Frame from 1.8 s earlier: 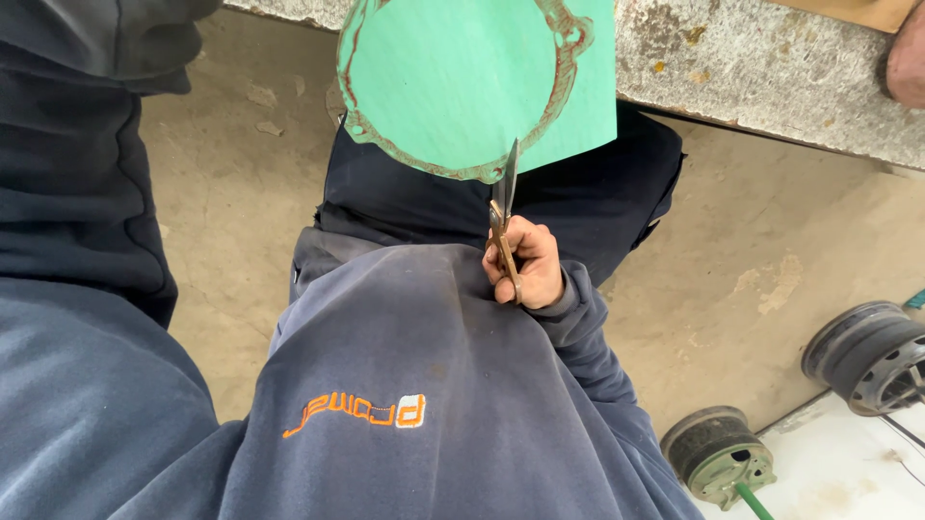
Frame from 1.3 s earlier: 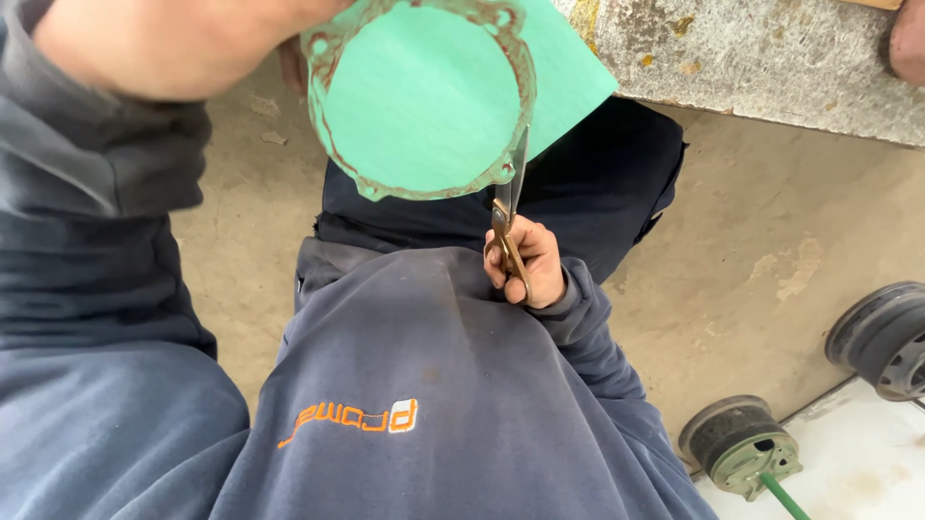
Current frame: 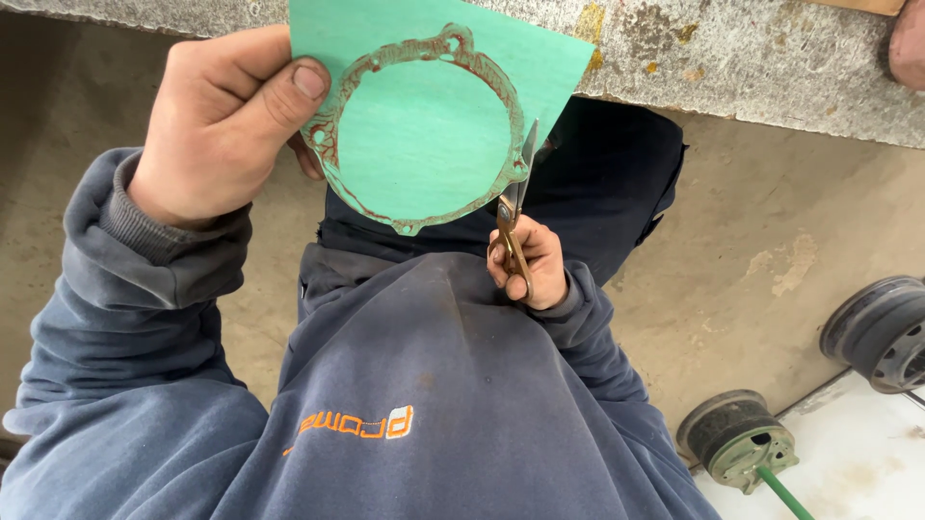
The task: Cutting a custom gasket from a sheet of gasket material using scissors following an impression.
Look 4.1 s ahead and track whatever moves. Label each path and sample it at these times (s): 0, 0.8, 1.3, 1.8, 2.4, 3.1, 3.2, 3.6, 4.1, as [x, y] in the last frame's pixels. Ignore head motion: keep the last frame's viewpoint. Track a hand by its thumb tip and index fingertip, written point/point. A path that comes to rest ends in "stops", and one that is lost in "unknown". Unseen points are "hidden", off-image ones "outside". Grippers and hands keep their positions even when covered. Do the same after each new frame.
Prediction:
green gasket sheet with ring impression: [423, 137] [420, 137] [417, 140] [417, 162] [402, 167] [390, 167] [387, 167] [382, 163] [394, 191]
metal scissors with brass handles: [510, 214] [508, 214] [506, 212] [507, 217] [501, 223] [499, 227] stops
left hand: [318, 71]/[359, 62] [311, 68]/[352, 63] [310, 72]/[352, 54] [331, 94]/[366, 90] [322, 90]/[361, 103] [324, 86]/[327, 115] [322, 82]/[362, 89] [326, 71]/[334, 92] [362, 110]/[396, 124]
right hand: [518, 293]/[500, 255] [511, 290]/[503, 256] [510, 288]/[502, 255] [507, 290]/[498, 251] [499, 290]/[497, 257] [500, 299]/[498, 264] [497, 298]/[498, 264] [498, 297]/[501, 265] [503, 303]/[496, 265]

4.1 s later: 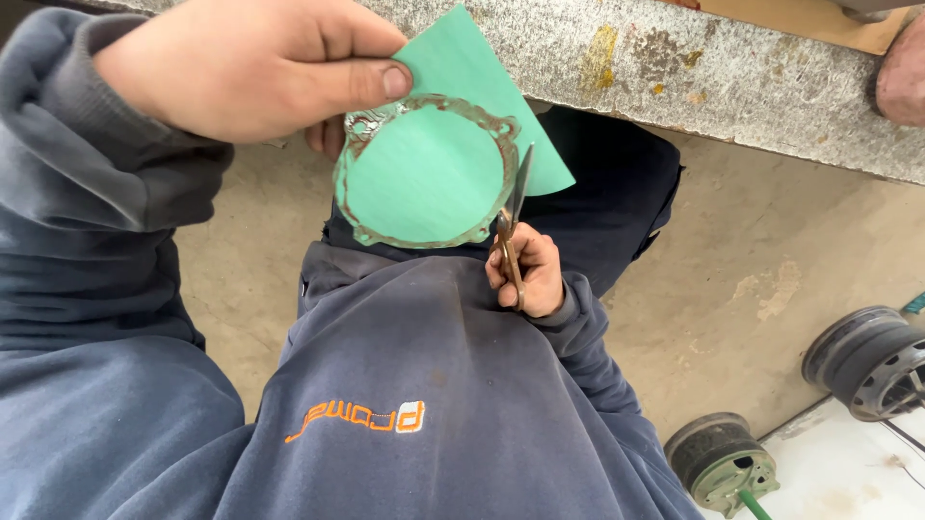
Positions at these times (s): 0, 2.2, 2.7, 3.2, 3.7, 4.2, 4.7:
green gasket sheet with ring impression: [425, 173] hidden [408, 210] [429, 200] [474, 202] [477, 201] [468, 201]
metal scissors with brass handles: [507, 228] [501, 230] [503, 243] [515, 235] [536, 159] [540, 150] [538, 149]
right hand: [504, 301]/[498, 262] [500, 297]/[502, 266] [523, 308]/[505, 269] [534, 302]/[500, 262] [523, 294]/[496, 240] [521, 289]/[495, 211] [516, 288]/[496, 216]

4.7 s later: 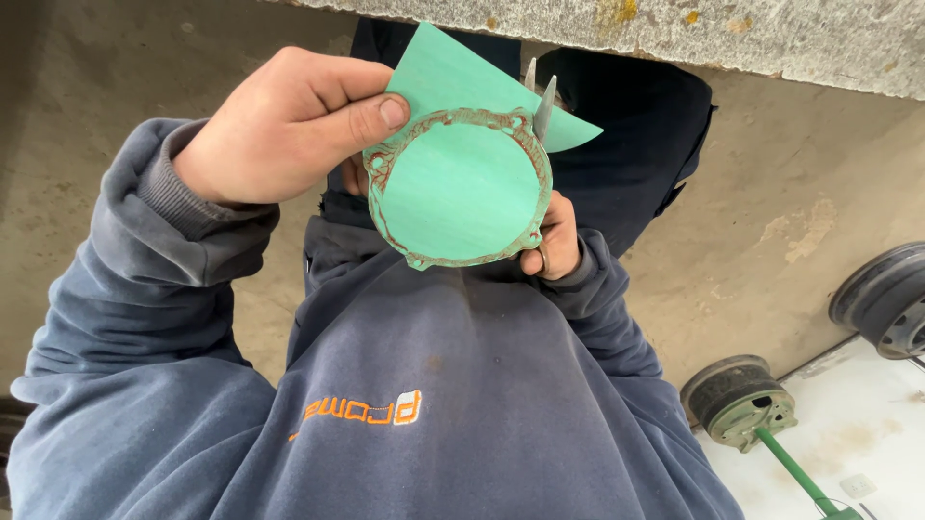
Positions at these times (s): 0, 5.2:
green gasket sheet with ring impression: [461, 191] [405, 179]
metal scissors with brass handles: [543, 118] [527, 209]
left hand: [402, 107]/[430, 123] outside/[510, 5]
right hand: [531, 269]/[505, 194] [537, 290]/[517, 237]

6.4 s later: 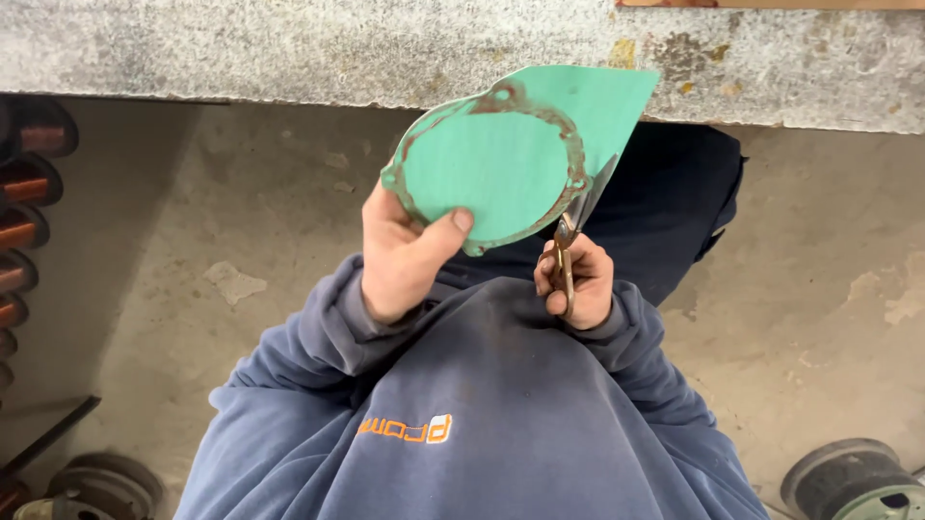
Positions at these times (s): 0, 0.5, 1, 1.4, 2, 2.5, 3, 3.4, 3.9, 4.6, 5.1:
green gasket sheet with ring impression: [486, 173] [486, 149] [469, 145] [460, 151] [454, 154] [456, 156] [459, 154] [461, 156] [453, 158] [445, 161] [442, 160]
metal scissors with brass handles: [567, 234] [562, 238] [557, 241] [555, 242] [556, 238] [552, 246] [547, 251] [546, 259] [543, 257] [542, 254] [543, 248]
left hand: [463, 210]/[443, 141] [458, 187]/[455, 136] [427, 165]/[433, 111] [427, 176]/[435, 155] [428, 186]/[429, 142] [417, 184]/[421, 146] [416, 183]/[401, 181] [410, 175]/[373, 193] [411, 188]/[388, 195] [412, 184]/[430, 157] [419, 191]/[427, 129]
right hand: [555, 308]/[548, 265] [556, 314]/[548, 270] [553, 311]/[553, 276] [556, 315]/[550, 277] [557, 311]/[549, 274] [554, 316]/[549, 281] [548, 319]/[548, 286] [550, 325]/[548, 290] [552, 321]/[548, 291] [557, 323]/[544, 287] [563, 317]/[542, 281]

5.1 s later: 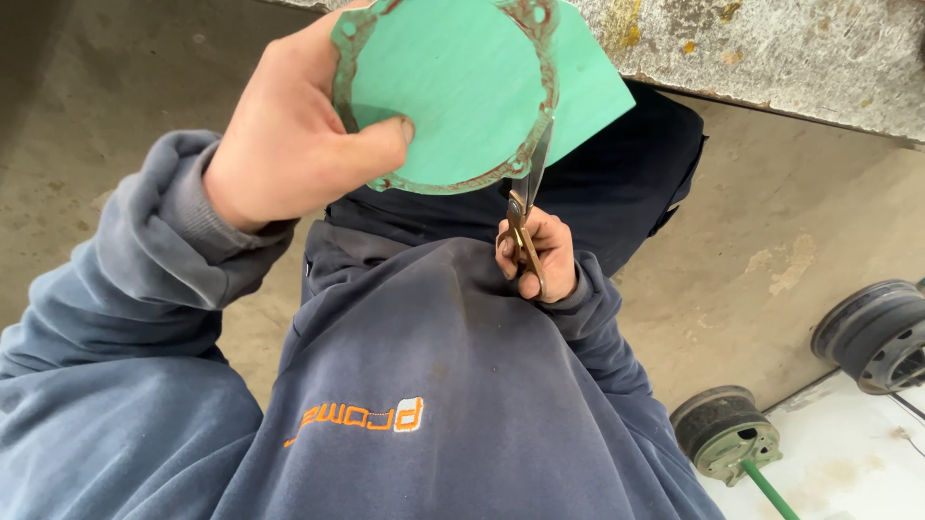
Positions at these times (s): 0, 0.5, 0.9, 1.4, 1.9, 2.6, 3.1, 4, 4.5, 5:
green gasket sheet with ring impression: [447, 90] [460, 99] [464, 90] [470, 93] [465, 89] [461, 87] [458, 86] [474, 118] [469, 111] [464, 94]
metal scissors with brass handles: [519, 211] [524, 199] stops
left hand: [408, 128]/[434, 37] [425, 143]/[429, 77] [429, 132]/[433, 60] [437, 133]/[437, 63] [426, 130]/[431, 67] [418, 127]/[425, 72] [411, 120]/[423, 59] [431, 145]/[449, 85] [422, 137]/[446, 78] [410, 126]/[435, 73]
right hand: [533, 294]/[509, 247] [533, 283]/[509, 237] [532, 280]/[511, 235] [529, 271]/[515, 232] [523, 269]/[514, 232] [510, 266]/[513, 235] [514, 274]/[513, 240] stops

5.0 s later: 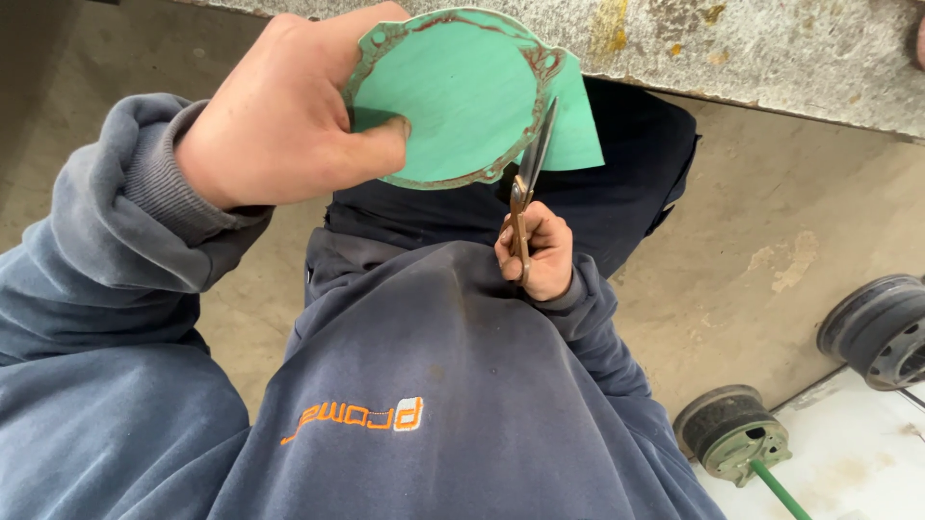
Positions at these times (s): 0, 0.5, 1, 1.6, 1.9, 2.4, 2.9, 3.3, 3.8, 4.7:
green gasket sheet with ring impression: [448, 100] [434, 98] [440, 122] [427, 123] [428, 125] [437, 158] [439, 159] [441, 163] [471, 173] [487, 188]
metal scissors with brass handles: [520, 196] [515, 199] [517, 201] [511, 204] [511, 205] [518, 209] [517, 211] [520, 214] [536, 230] [563, 138]
left hand: [399, 131]/[420, 80] [381, 122]/[409, 71] [391, 140]/[441, 73] [375, 138]/[421, 88] [376, 142]/[415, 96] [391, 174]/[428, 141] [393, 173]/[433, 135] [400, 179]/[448, 132] [432, 196]/[474, 133] [455, 214]/[480, 142]
right hand: [508, 275]/[511, 243] [507, 271]/[508, 240] [514, 279]/[509, 240] [504, 274]/[508, 242] [506, 279]/[506, 244] [528, 283]/[507, 235] [529, 284]/[505, 234] [530, 286]/[504, 242] [555, 285]/[499, 218] [536, 284]/[518, 172]

